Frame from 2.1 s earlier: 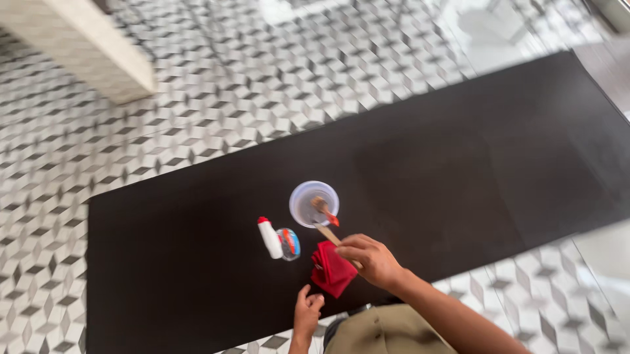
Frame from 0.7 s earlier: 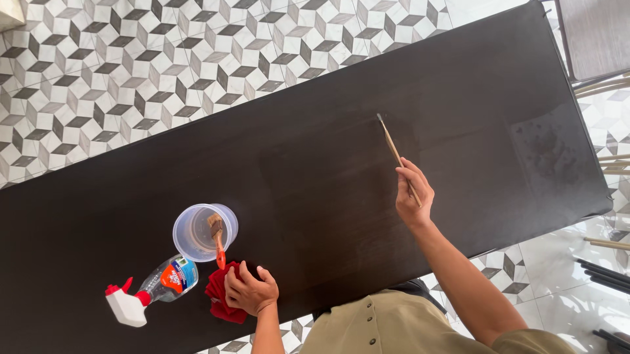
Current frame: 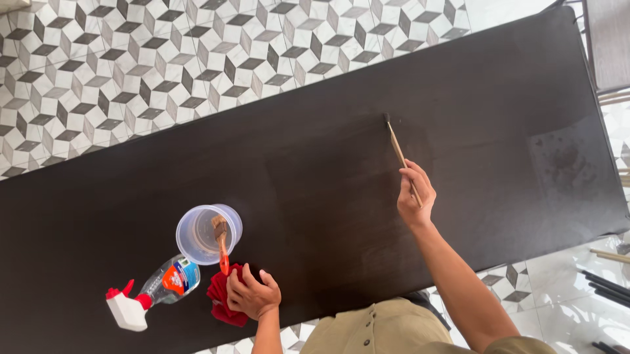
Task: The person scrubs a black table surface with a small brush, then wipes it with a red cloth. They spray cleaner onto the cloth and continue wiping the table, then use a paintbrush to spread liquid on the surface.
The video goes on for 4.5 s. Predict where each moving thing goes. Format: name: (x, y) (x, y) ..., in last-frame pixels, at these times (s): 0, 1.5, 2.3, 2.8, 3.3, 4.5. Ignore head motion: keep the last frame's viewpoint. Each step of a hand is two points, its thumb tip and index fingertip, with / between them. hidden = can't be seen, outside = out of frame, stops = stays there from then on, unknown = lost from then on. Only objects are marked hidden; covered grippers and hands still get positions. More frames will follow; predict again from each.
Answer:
small wooden-handled brush: (402, 158) (293, 200) (314, 257) (375, 240) (426, 218) (399, 224)
right hand: (407, 174)/(403, 172) (300, 212)/(297, 213) (325, 271)/(322, 271) (387, 263)/(383, 261) (433, 235)/(428, 231) (408, 241)/(403, 239)

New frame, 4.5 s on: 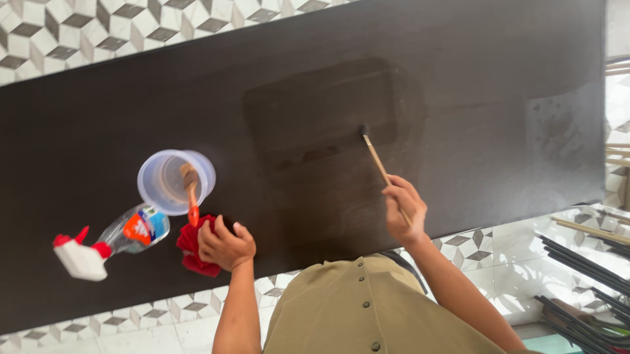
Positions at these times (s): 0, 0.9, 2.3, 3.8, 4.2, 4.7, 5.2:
small wooden-handled brush: (384, 174) (344, 181) (373, 152) (359, 143) (305, 152) (394, 135) (284, 154)
right hand: (391, 194)/(386, 191) (352, 204)/(347, 201) (378, 172)/(374, 169) (363, 159)/(360, 159) (315, 173)/(308, 170) (398, 147)/(392, 144) (294, 171)/(290, 170)

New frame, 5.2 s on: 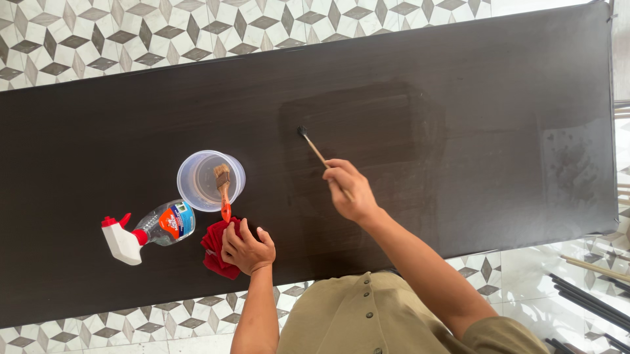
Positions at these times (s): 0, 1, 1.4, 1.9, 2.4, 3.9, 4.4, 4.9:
small wooden-handled brush: (323, 160) (243, 203) (247, 193) (259, 189) (248, 200) (322, 190) (426, 134) (321, 166)
left hand: (257, 228)/(243, 220) (256, 238)/(243, 230) (258, 235)/(233, 231) (253, 231)/(226, 230) (244, 233)/(218, 232) (251, 227)/(225, 221) (249, 230)/(220, 223) (252, 229)/(225, 220)
right hand: (331, 176)/(327, 175) (251, 211)/(251, 204) (282, 203)/(278, 189) (289, 210)/(288, 183) (267, 215)/(259, 211) (347, 224)/(342, 221) (427, 153)/(429, 145) (328, 184)/(326, 179)

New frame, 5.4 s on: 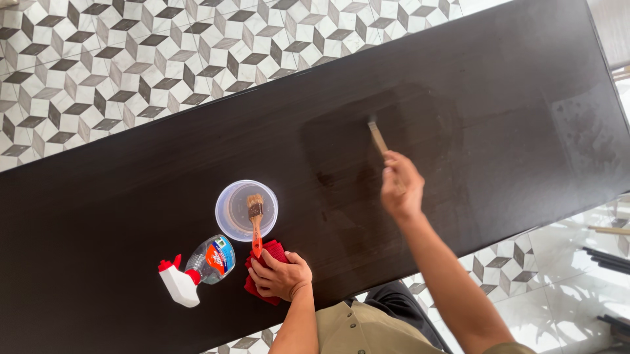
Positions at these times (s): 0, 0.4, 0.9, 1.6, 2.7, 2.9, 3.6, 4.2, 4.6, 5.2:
small wooden-handled brush: (383, 148) (361, 149) (344, 154) (422, 136) (333, 185) (331, 184) (350, 220) (444, 191) (451, 182) (445, 136)
right hand: (391, 168)/(389, 160) (367, 165)/(368, 165) (355, 167)/(354, 160) (425, 145)/(428, 146) (340, 198)/(340, 195) (338, 197)/(338, 195) (357, 236)/(359, 236) (449, 202)/(451, 203) (455, 194)/(457, 195) (448, 145)/(451, 146)

